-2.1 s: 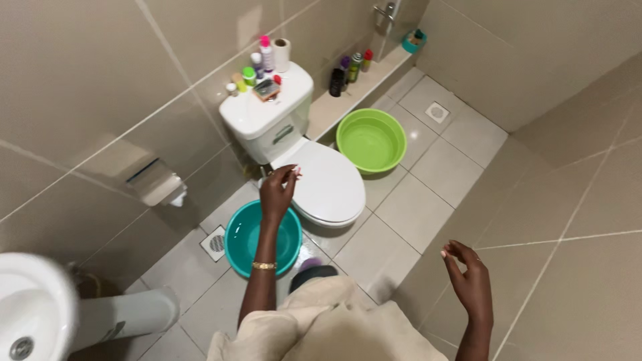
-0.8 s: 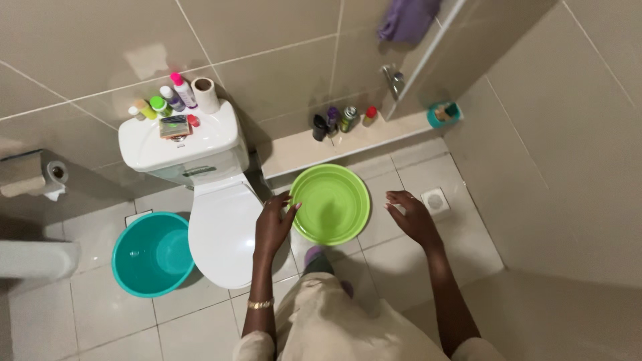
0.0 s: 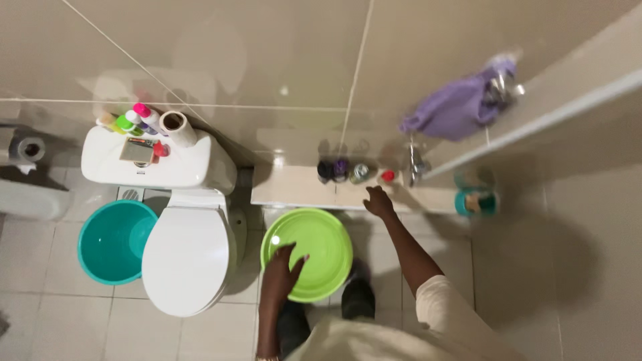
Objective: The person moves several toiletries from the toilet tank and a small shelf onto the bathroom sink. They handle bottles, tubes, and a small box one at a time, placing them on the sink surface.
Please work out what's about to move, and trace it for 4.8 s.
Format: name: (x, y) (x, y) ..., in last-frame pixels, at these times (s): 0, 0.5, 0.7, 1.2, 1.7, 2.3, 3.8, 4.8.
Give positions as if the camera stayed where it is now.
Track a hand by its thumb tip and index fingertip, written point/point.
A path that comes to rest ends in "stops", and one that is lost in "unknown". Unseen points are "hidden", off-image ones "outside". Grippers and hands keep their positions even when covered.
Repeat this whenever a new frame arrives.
green and yellow aerosol can: (359, 173) (352, 175) (356, 178) (302, 219) (125, 359) outside outside outside
left hand: (306, 260)/(295, 245) (317, 235)/(305, 229) (306, 245)/(294, 239) (285, 280)/(260, 266) outside outside outside outside
right hand: (360, 200)/(364, 185) (345, 180)/(351, 157) (346, 178)/(358, 159) (301, 229)/(298, 202) outside outside outside outside

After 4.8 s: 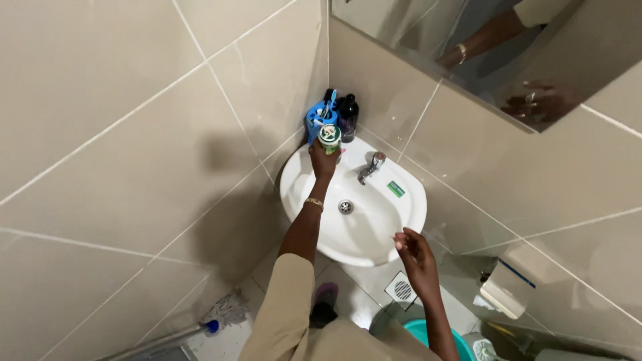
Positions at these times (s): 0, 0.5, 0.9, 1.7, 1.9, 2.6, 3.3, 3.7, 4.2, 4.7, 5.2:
green and yellow aerosol can: (329, 140) (337, 124) (336, 123) (340, 124) (347, 118) stops
left hand: (345, 150)/(322, 135) (348, 135)/(330, 126) (343, 140)/(332, 133) (346, 145)/(331, 135) (346, 152)/(333, 143) (417, 208)/(417, 205) outside outside outside outside outside
right hand: (398, 243)/(404, 229) (405, 248)/(409, 235) (405, 244)/(411, 230) (415, 250)/(426, 234) (422, 255)/(433, 239) outside outside outside outside outside outside

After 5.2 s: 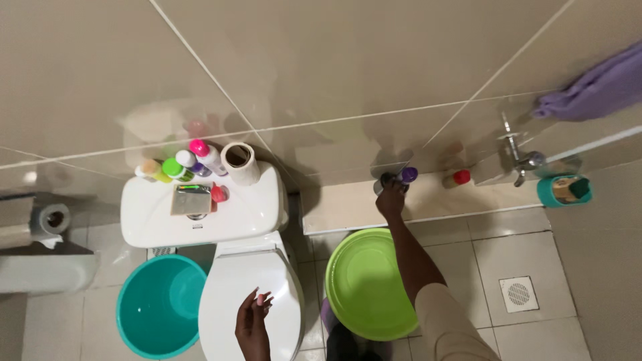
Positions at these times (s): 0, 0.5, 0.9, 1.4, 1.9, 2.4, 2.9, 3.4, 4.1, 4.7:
black lotion bottle: (384, 183) (368, 203) (324, 237) outside outside outside outside outside outside outside
left hand: (259, 299)/(257, 291) (266, 326)/(265, 319) (298, 334)/(261, 311) outside outside outside outside outside outside outside
right hand: (383, 191)/(393, 172) (373, 197)/(371, 185) (338, 256)/(339, 223) outside outside outside outside outside outside outside

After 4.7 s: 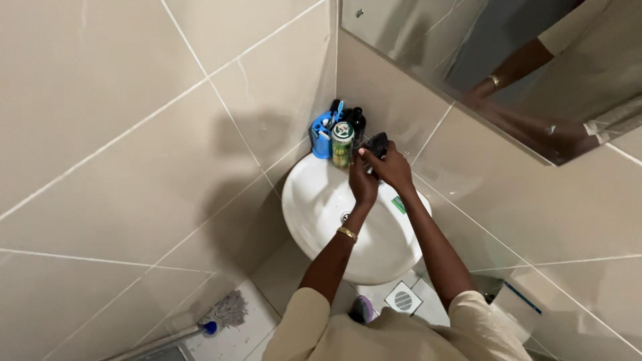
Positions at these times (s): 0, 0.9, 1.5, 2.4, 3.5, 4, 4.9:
black lotion bottle: (373, 150) (366, 146) (365, 146) (361, 153) (359, 149) stops
left hand: (376, 162)/(367, 145) (368, 164)/(360, 150) (365, 166)/(363, 146) (356, 163)/(353, 155) (365, 166)/(357, 155) (361, 167)/(349, 161) (356, 167)/(341, 166)
right hand: (362, 152)/(381, 150) (373, 146)/(377, 127) (368, 144)/(373, 126) (367, 145)/(373, 128) (368, 154)/(366, 123) (373, 139)/(367, 126) (368, 154)/(377, 128)

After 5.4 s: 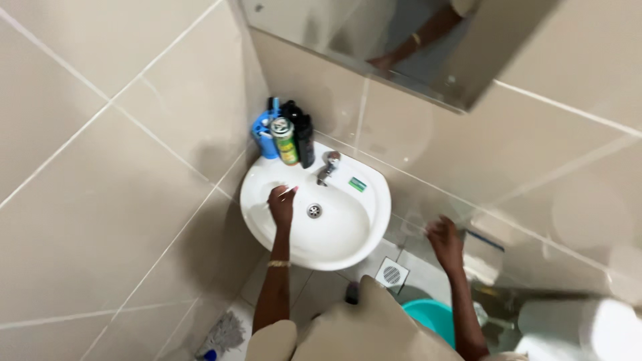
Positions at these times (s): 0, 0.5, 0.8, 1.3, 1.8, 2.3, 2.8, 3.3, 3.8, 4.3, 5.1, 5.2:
left hand: (296, 186)/(287, 185) (384, 252)/(384, 250) (435, 331)/(436, 328) outside outside outside outside outside outside outside outside outside
right hand: (429, 231)/(440, 214) outside outside outside outside outside outside outside outside outside outside outside

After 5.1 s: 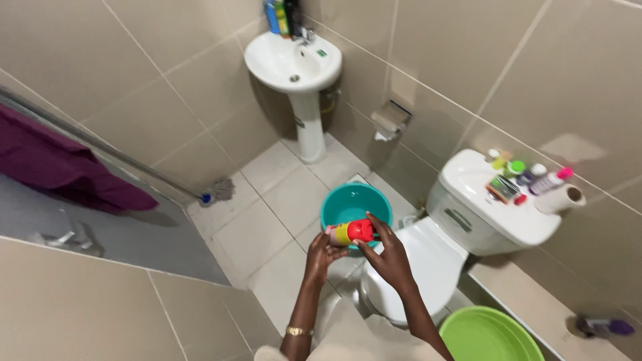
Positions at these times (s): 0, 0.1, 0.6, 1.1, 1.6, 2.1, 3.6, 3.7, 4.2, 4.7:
yellow and pink spray can with red cap: (350, 233) (337, 223) (302, 161) (275, 72) outside (295, 6) (298, 3) stops
left hand: (326, 230)/(339, 228) (313, 220)/(326, 219) (277, 162)/(281, 158) (237, 115)/(240, 116) (198, 51)/(208, 58) (222, 28)/(232, 41) (272, 13)/(273, 21) (273, 11)/(272, 15) (275, 7)/(275, 3) (273, 2)/(275, 4)
right hand: (355, 243)/(367, 212) (336, 229)/(348, 195) (297, 147)/(308, 125) (267, 59)/(274, 38) outside outside (294, 4)/outside (294, 1)/outside (278, 22)/(276, 11) (279, 27)/(279, 16)

